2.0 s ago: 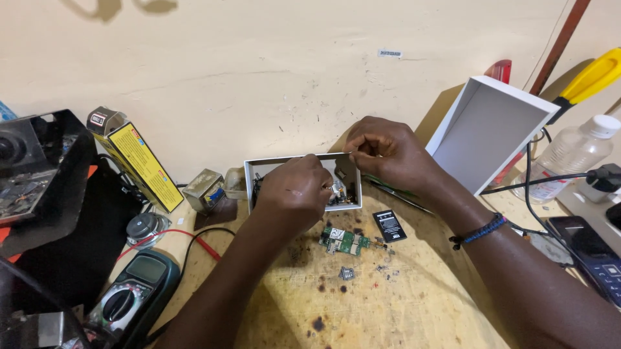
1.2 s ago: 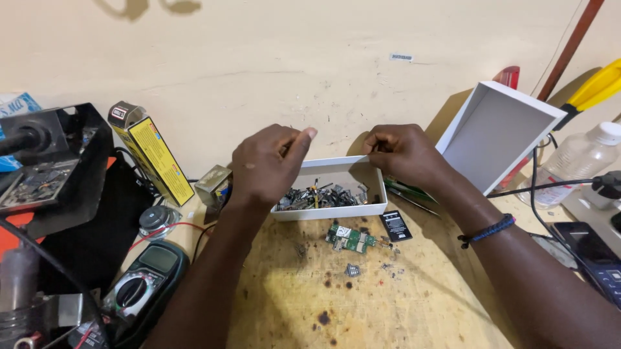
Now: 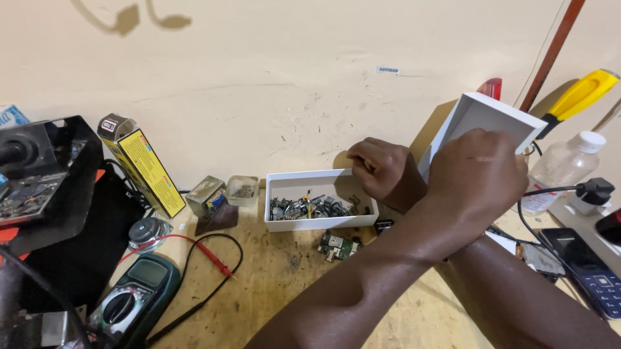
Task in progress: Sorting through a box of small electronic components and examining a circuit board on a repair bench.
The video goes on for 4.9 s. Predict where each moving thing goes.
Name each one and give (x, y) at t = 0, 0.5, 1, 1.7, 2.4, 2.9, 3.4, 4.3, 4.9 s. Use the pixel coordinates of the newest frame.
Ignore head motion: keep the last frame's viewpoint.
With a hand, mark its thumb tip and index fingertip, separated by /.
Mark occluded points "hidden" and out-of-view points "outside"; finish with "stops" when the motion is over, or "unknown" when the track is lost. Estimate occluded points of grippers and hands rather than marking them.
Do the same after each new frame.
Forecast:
white box tray of small components: (320, 201) (320, 201) (320, 201) (320, 201) (320, 201) (320, 201) (294, 247) hidden hidden
white Vivo Y03 box lid: (490, 124) (440, 139) (358, 140) (328, 148) (324, 179) (323, 187) (323, 195) (325, 190) (315, 159)
left hand: (521, 158)/(499, 173) (422, 135)/(417, 150) (315, 176)/(319, 156) (299, 180)/(297, 168) (245, 136)/(263, 165) (279, 150)/(265, 162) (287, 169)/(267, 173) (290, 160)/(277, 154) (257, 139)/(259, 155)
right hand: (361, 161)/(350, 157) (352, 161)/(344, 152) (381, 162)/(366, 136) (390, 203)/(358, 133) (382, 204)/(356, 147) (380, 224)/(350, 163) (352, 203)/(341, 171) (367, 187)/(354, 174) (376, 149)/(339, 145)

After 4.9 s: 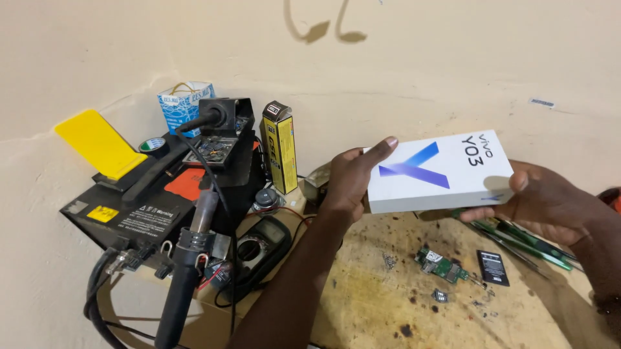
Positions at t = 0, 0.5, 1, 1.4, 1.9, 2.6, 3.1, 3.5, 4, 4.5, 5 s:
white Vivo Y03 box lid: (439, 172) (452, 159) (433, 184) (257, 162) (83, 157) (117, 150) (198, 134) stops
green circuit board: (441, 266) (441, 266) (441, 266) (441, 266) (441, 266) (441, 266) (441, 266) (441, 266) (423, 239) (430, 239) (434, 238)
left hand: (395, 143)/(386, 158) (390, 142)/(380, 156) (373, 134)/(411, 165) (421, 171)/(425, 191) (423, 176)/(420, 196) (425, 176)/(423, 196) (417, 177)/(420, 185) (420, 178)/(417, 191) (423, 183)/(420, 197) (426, 189)/(416, 202) (437, 190)/(422, 202)
right hand: (513, 175)/(460, 165) (472, 178)/(429, 165) (465, 174)/(430, 164) (318, 131)/(285, 167) (116, 140)/(139, 165) (130, 183)/(136, 173) (422, 137)/(405, 134) (446, 240)/(429, 232) (434, 253)/(432, 232) (448, 238)/(438, 231) (473, 266)/(469, 257)

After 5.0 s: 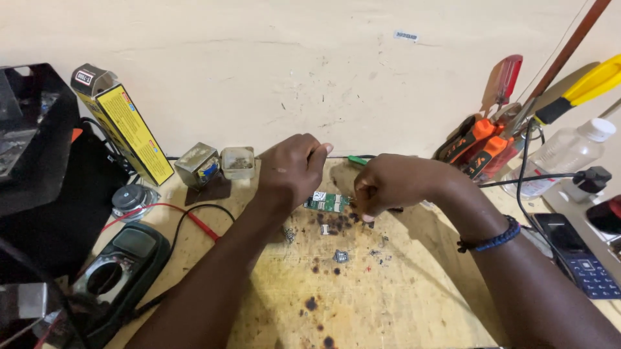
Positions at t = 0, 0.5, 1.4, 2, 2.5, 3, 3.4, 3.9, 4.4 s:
left hand: (326, 147)/(314, 163) (333, 147)/(321, 162) (340, 151)/(343, 155) (328, 139)/(334, 148) (325, 149)/(322, 155) (323, 144)/(323, 153) (328, 143)/(329, 152) (190, 108)/(186, 102) (276, 128)/(284, 121)
right hand: (368, 219)/(364, 210) (371, 234)/(372, 213) (349, 158)/(346, 155) (335, 149)/(327, 146) (328, 154)/(322, 140) (332, 151)/(326, 138) (333, 152)/(329, 135) (329, 163)/(320, 148) (340, 167)/(331, 160)

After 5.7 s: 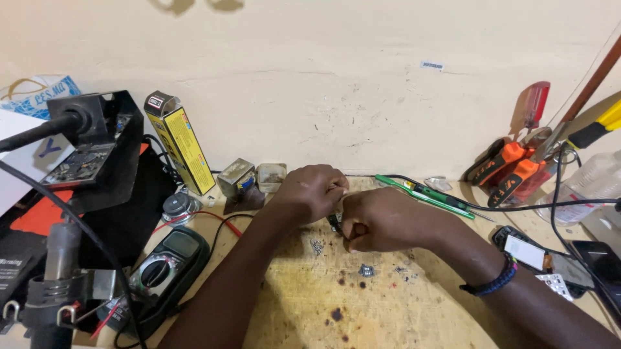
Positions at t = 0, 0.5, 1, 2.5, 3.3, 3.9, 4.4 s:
green circuit board: (335, 223) (359, 215) (358, 217) (360, 227) (353, 232) stops
tiny silver connector: (347, 246) (375, 175) (370, 177) (361, 198) (368, 210) stops
left hand: (343, 190)/(342, 193) (358, 235)/(349, 215) (360, 230)/(353, 215) (361, 236)/(360, 221) (353, 200)/(351, 210) (354, 203)/(351, 215) (355, 203)/(354, 209)
right hand: (351, 247)/(346, 233) (376, 174)/(376, 168) (375, 183)/(367, 172) (370, 197)/(361, 199) (127, 295)/(76, 292) outside outside

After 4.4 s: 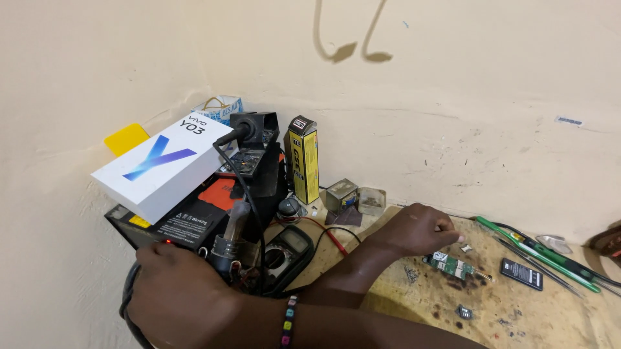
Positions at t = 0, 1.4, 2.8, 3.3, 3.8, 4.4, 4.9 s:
left hand: (461, 235)/(455, 241) (456, 223)/(455, 233) (460, 229)/(453, 236) (455, 221)/(455, 225) (455, 220)/(456, 224) (457, 216)/(449, 223) (383, 169)/(368, 169)
right hand: (151, 311)/(158, 315) (298, 239)/(285, 221) (409, 208)/(392, 203) (487, 217)/(477, 217) (482, 226)/(472, 223) (478, 229)/(467, 219) (473, 231)/(464, 223)

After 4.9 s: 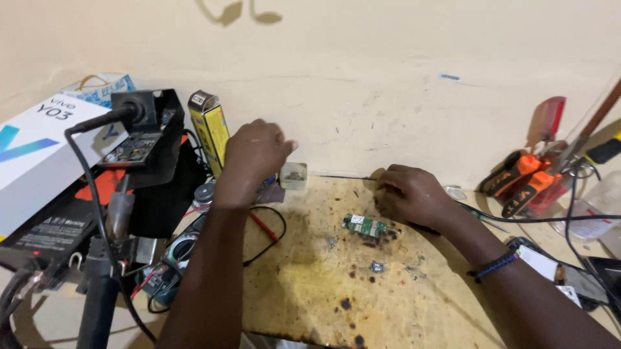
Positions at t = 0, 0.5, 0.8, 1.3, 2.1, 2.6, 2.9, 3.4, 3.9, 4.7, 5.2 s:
green circuit board: (365, 226) (358, 223) (355, 223) (349, 215) (359, 218) stops
small metal transformer block: (267, 175) (270, 177) (271, 176) (282, 151) (342, 193) (343, 195) stops
left hand: (293, 144)/(281, 146) (270, 186)/(262, 165) (267, 180)/(258, 166) (271, 151)/(280, 146) (331, 191)/(358, 184) (330, 195)/(360, 187) (330, 204)/(359, 191) (335, 221)/(356, 189) (366, 161)/(364, 174) (360, 150)/(353, 170) (359, 150)/(352, 174)
right hand: (384, 195)/(377, 188) (367, 239)/(367, 215) (361, 236)/(364, 216) (359, 220)/(359, 209) (389, 206)/(382, 199) (387, 196)/(382, 193) (385, 192)/(380, 189) (383, 194)/(378, 189) (396, 177)/(394, 172) (423, 163)/(407, 164) (407, 178)/(397, 182)

